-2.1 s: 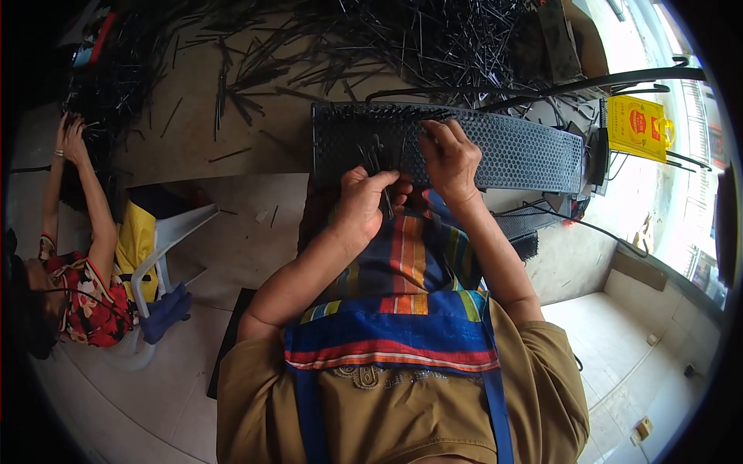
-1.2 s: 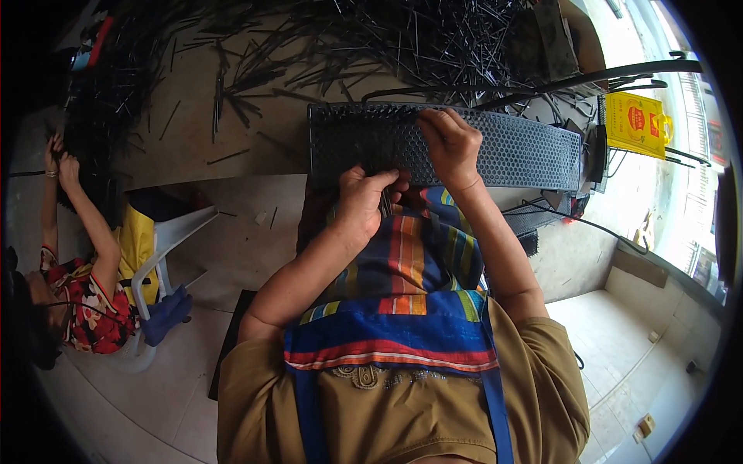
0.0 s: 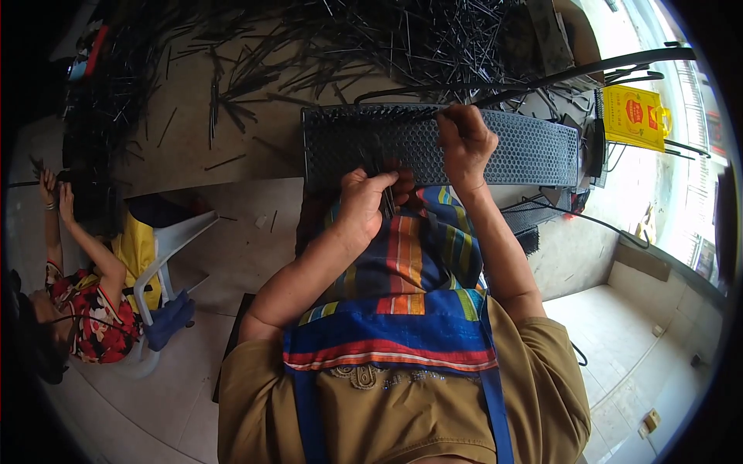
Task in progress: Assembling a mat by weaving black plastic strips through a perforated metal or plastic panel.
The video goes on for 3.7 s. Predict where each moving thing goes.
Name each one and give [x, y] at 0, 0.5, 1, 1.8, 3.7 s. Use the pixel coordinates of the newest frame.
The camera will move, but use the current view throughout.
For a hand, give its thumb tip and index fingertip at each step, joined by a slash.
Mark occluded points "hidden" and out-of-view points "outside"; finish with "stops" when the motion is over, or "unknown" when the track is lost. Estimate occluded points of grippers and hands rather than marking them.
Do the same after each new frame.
bundle of black plastic strips: [383, 183] [389, 189] [387, 183] [350, 199] [314, 200]
left hand: [397, 174]/[399, 167] [401, 172]/[403, 165] [399, 176]/[403, 167] [365, 193]/[369, 186] [321, 189]/[321, 177]
right hand: [442, 117]/[445, 113] [435, 121]/[440, 115] [460, 115]/[464, 111] [371, 172]/[370, 166] [333, 119]/[336, 110]

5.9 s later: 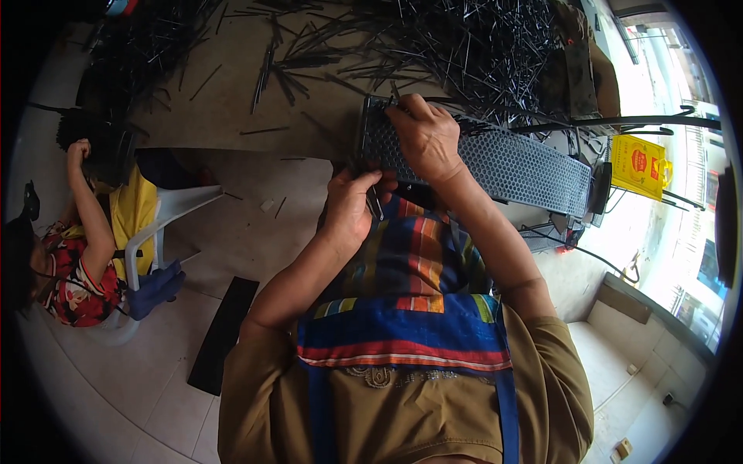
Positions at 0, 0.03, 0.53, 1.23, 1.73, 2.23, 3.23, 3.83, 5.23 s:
bundle of black plastic strips: [369, 189] [370, 190] [374, 188] [379, 192] [379, 191] [387, 188] [386, 185] [385, 190] [381, 195]
left hand: [379, 174]/[377, 167] [379, 173]/[377, 166] [387, 170]/[386, 164] [387, 175]/[388, 168] [386, 173]/[389, 165] [394, 177]/[397, 169] [404, 170]/[409, 164] [397, 176]/[400, 169] [390, 179]/[394, 172]
right hand: [403, 122]/[396, 114] [403, 123]/[395, 113] [409, 139]/[412, 133] [409, 122]/[410, 115] [413, 124]/[413, 112] [440, 110]/[444, 104] [420, 146]/[417, 134] [434, 113]/[438, 110] [422, 120]/[424, 116]

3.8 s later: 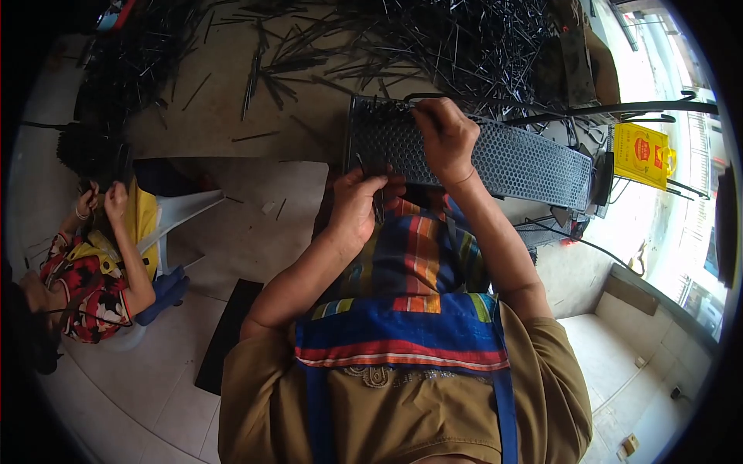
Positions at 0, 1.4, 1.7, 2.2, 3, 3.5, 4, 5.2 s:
bundle of black plastic strips: [375, 190] [371, 196] [372, 195] [386, 183] [392, 191] [395, 190] [397, 185] [407, 179]
left hand: [386, 176]/[390, 169] [379, 179]/[384, 172] [381, 179]/[385, 172] [400, 173]/[402, 163] [402, 171]/[403, 166] [404, 178]/[407, 168] [407, 170]/[412, 165] [409, 175]/[416, 169]
right hand: [420, 110]/[423, 106] [408, 118]/[410, 113] [412, 120]/[412, 113] [437, 118]/[441, 115] [418, 147]/[419, 133] [436, 117]/[440, 112] [425, 147]/[427, 143] [457, 121]/[461, 117]

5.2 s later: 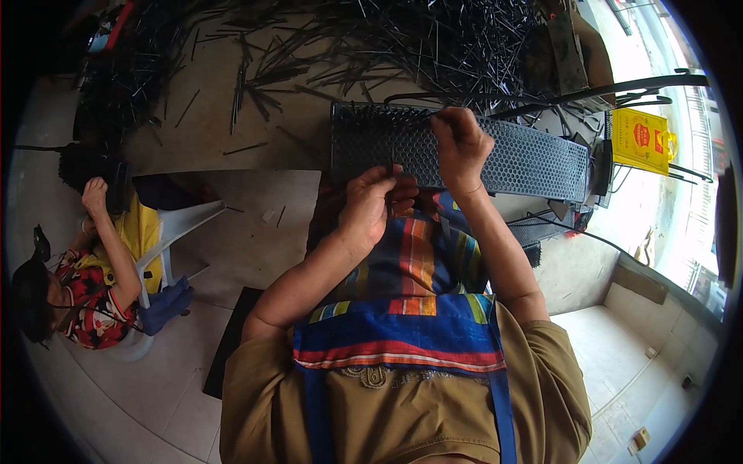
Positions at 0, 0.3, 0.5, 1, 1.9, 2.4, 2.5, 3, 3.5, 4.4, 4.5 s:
bundle of black plastic strips: [391, 181] [392, 177] [396, 174] [399, 178] [404, 176] [413, 173] [405, 178] [401, 174] [400, 171] hidden hidden
thin black plastic strip: hidden hidden hidden hidden hidden [419, 163] [423, 152] [421, 117] hidden hidden hidden
left hand: [394, 177]/[400, 171] [395, 178]/[401, 167] [398, 179]/[404, 168] [399, 178]/[405, 170] [402, 175]/[407, 169] [410, 173]/[416, 166] [404, 172]/[410, 167] [401, 171]/[407, 166] [400, 173]/[405, 166] [404, 176]/[410, 169] [405, 176]/[411, 169]
right hand: [436, 118]/[440, 114] [429, 120]/[432, 115] [427, 124]/[429, 118] [422, 132]/[422, 126] [421, 135]/[420, 121] [425, 146]/[427, 137] [436, 136]/[439, 128] [428, 120]/[429, 115] [411, 145]/[407, 139] [428, 127]/[429, 120] [430, 124]/[430, 117]

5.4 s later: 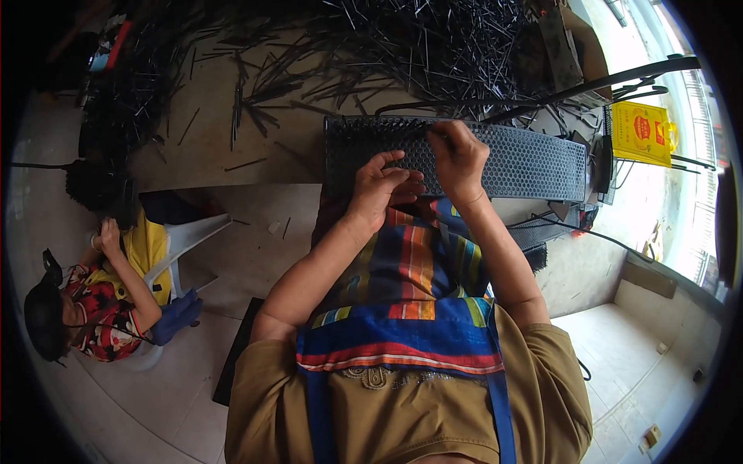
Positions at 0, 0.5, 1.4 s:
right hand: [437, 132]/[438, 127] [428, 152]/[427, 146] [413, 161]/[418, 159]

